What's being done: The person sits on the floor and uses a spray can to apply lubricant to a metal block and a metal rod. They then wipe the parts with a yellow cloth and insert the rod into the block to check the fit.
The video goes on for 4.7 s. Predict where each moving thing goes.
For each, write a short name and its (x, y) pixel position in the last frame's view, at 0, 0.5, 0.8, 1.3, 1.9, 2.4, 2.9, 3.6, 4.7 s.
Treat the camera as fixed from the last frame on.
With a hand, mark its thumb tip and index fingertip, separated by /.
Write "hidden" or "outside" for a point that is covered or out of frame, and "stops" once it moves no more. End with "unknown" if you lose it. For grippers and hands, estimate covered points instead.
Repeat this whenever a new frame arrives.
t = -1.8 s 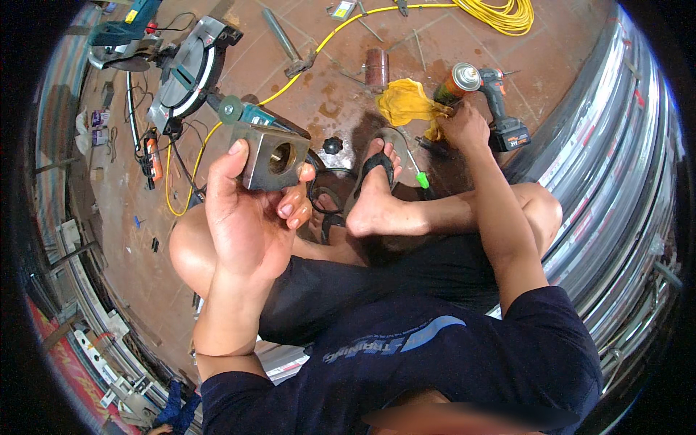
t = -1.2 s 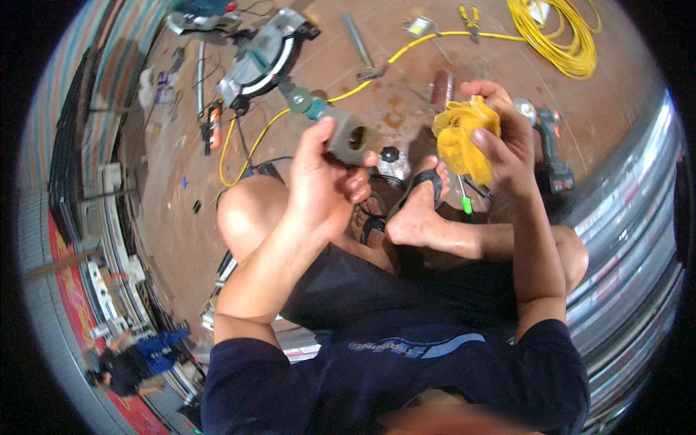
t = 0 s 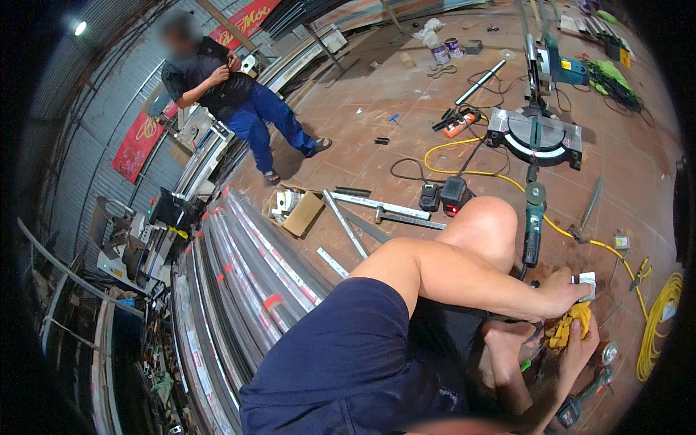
grey metal block with bore: (584, 286) (584, 295) (580, 283) (574, 292) (565, 277) (563, 281) (568, 272) (559, 289) (561, 273)
yellow cloth: (571, 323) (575, 327) (574, 315) (565, 324) (570, 312) (541, 326) (573, 316) (538, 335) (568, 308)
left hand: (586, 285)/(569, 281) (586, 300)/(570, 291) (582, 285)/(565, 288) (580, 299)/(571, 289) (575, 276)/(562, 281) (570, 296)/(568, 274) (578, 264)/(567, 278) (565, 295)/(560, 278) (581, 254)/(584, 285)
right hand: (575, 319)/(579, 306) (576, 322)/(588, 314) (566, 317)/(589, 304) (573, 317)/(582, 309) (559, 314)/(577, 304) (567, 307)/(570, 298) (554, 310)/(583, 298) (563, 308)/(559, 302) (562, 315)/(623, 276)

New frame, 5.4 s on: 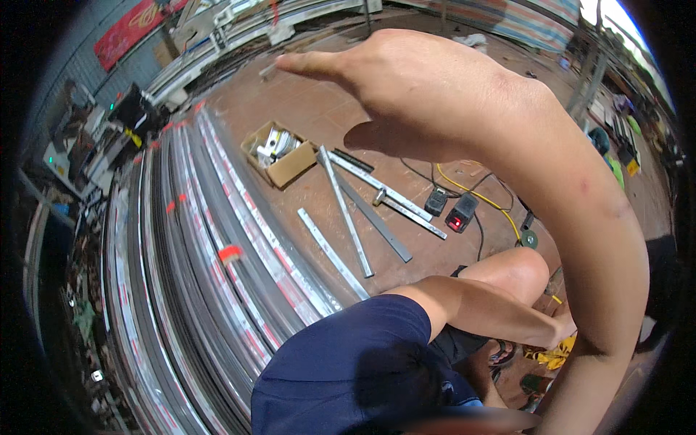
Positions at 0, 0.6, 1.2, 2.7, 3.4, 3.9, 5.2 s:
grey metal block with bore: hidden hidden (563, 291) (557, 326) (556, 322) (550, 339) (557, 323)
yellow cloth: (552, 352) (530, 350) (538, 325) (550, 350) (538, 348) (534, 358) (549, 347)
left hand: (597, 313)/(589, 323) (588, 307)/(583, 323) (573, 272)/(567, 292) (567, 321)/(558, 328) (566, 321)/(554, 320) (557, 343)/(551, 330) (566, 319)/(553, 325)
right hand: (376, 120)/(308, 74) (370, 170)/(365, 165) (554, 325)/(564, 311) (555, 346)/(558, 341) (541, 342)/(552, 334) (545, 345)/(554, 347) (548, 344)/(557, 341)

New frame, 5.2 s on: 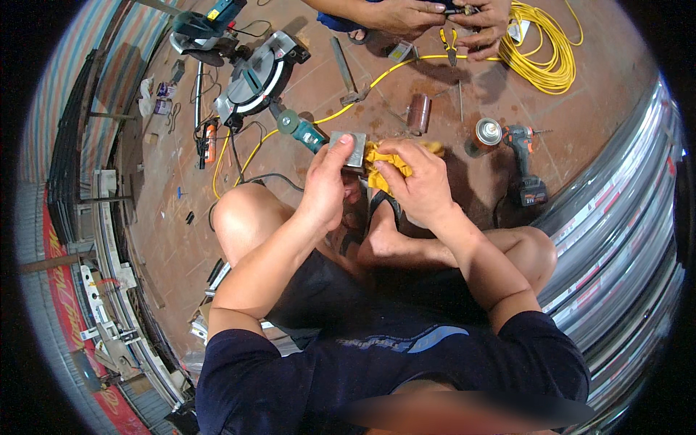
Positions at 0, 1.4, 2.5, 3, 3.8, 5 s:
grey metal block with bore: (348, 150) (345, 152) (348, 156) (357, 163) (334, 155) (337, 158)
yellow cloth: (386, 165) (385, 160) (384, 172) (386, 206) (374, 169) (372, 167)
left hand: (343, 135)/(355, 151) (338, 136)/(355, 149) (352, 145)/(340, 147) (365, 155)/(350, 154) (335, 145)/(333, 139) (333, 144)/(343, 153)
right hand: (381, 166)/(383, 148) (375, 170)/(380, 146) (370, 181)/(378, 150) (379, 165)/(376, 168) (361, 192)/(373, 149) (364, 185)/(374, 155)

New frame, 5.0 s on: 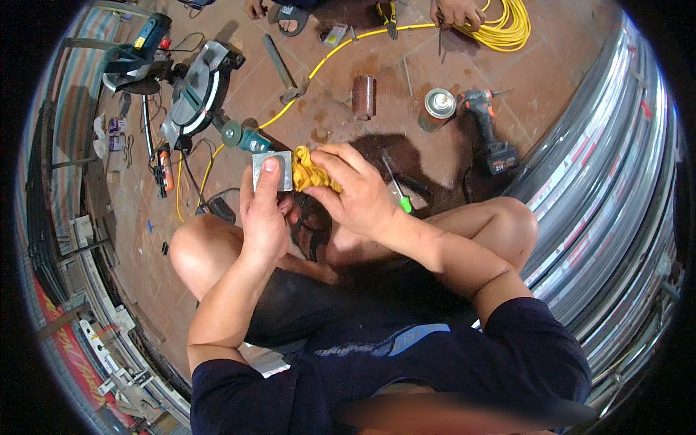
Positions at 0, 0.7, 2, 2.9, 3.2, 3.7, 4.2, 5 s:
grey metal block with bore: (273, 171) (310, 200) (289, 178) (300, 179) (285, 166) (304, 176) (315, 181) (262, 163)
yellow cloth: (312, 172) (376, 237) (369, 232) (364, 242) (325, 173) (343, 209) (360, 225) (361, 131)
left hand: (264, 157)/(280, 162) (331, 213)/(291, 177) (290, 166)/(285, 166) (307, 175)/(287, 163) (274, 149)/(297, 157) (308, 166)/(294, 167) (338, 198)/(297, 157) (287, 168)/(243, 151)
right hand: (307, 192)/(311, 158) (332, 179)/(319, 189) (317, 176)/(313, 175) (326, 175)/(319, 190) (316, 186)/(321, 149) (321, 170)/(322, 170) (332, 158)/(315, 158) (359, 128)/(353, 103)

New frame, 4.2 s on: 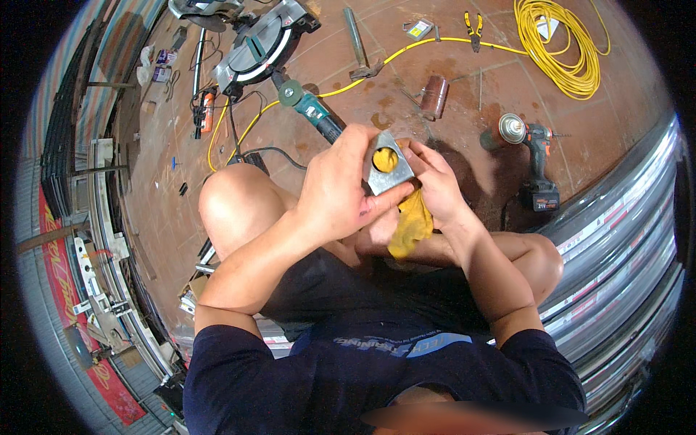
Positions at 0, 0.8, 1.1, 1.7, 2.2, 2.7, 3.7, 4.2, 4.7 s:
grey metal block with bore: (387, 164) (336, 129) (378, 161) (376, 175) (377, 176) (371, 177) (373, 180) (361, 165) (357, 168)
yellow cloth: (411, 221) (447, 130) (443, 145) (416, 170) (403, 171) (403, 167) (411, 204) (394, 180) (381, 167)
left hand: (404, 188)/(378, 134) (361, 142)/(320, 110) (386, 176)/(368, 129) (373, 189)/(374, 148) (363, 191)/(374, 151) (365, 190)/(369, 152) (360, 193)/(378, 157) (365, 185)/(367, 140) (361, 185)/(362, 145)
right hand: (404, 147)/(384, 142) (447, 126)/(444, 100) (443, 161)/(448, 126) (416, 183)/(402, 157) (392, 180)/(399, 161) (393, 179)/(401, 149) (387, 180)/(395, 171) (400, 178)/(382, 146) (387, 179)/(385, 154)

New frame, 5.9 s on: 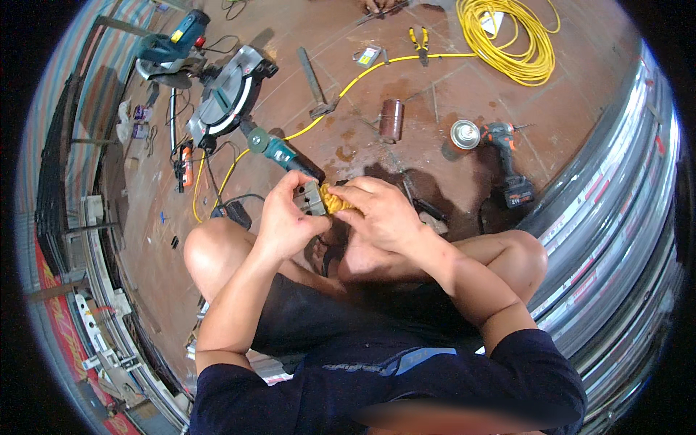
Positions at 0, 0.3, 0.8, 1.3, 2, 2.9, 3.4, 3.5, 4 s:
grey metal block with bore: (311, 199) (331, 216) (325, 211) (308, 196) (336, 213) (323, 190) (335, 196) (336, 199) (349, 210)
yellow cloth: (336, 200) (367, 234) (347, 199) (329, 195) (361, 241) (358, 204) (365, 202) (370, 204) (391, 239)
left hand: (323, 218)/(311, 190) (323, 224)/(335, 194) (326, 224)/(324, 191) (323, 215)/(311, 186) (339, 227)/(330, 194) (342, 214)/(322, 181) (344, 221)/(324, 185) (340, 215)/(322, 181) (352, 226)/(343, 196)
right hand: (340, 217)/(332, 190) (340, 206)/(342, 207) (334, 207)/(345, 190) (337, 214)/(330, 187) (348, 209)/(348, 201) (354, 204)/(338, 180) (359, 205)/(352, 188) (362, 202)/(355, 186) (358, 198)/(351, 196)

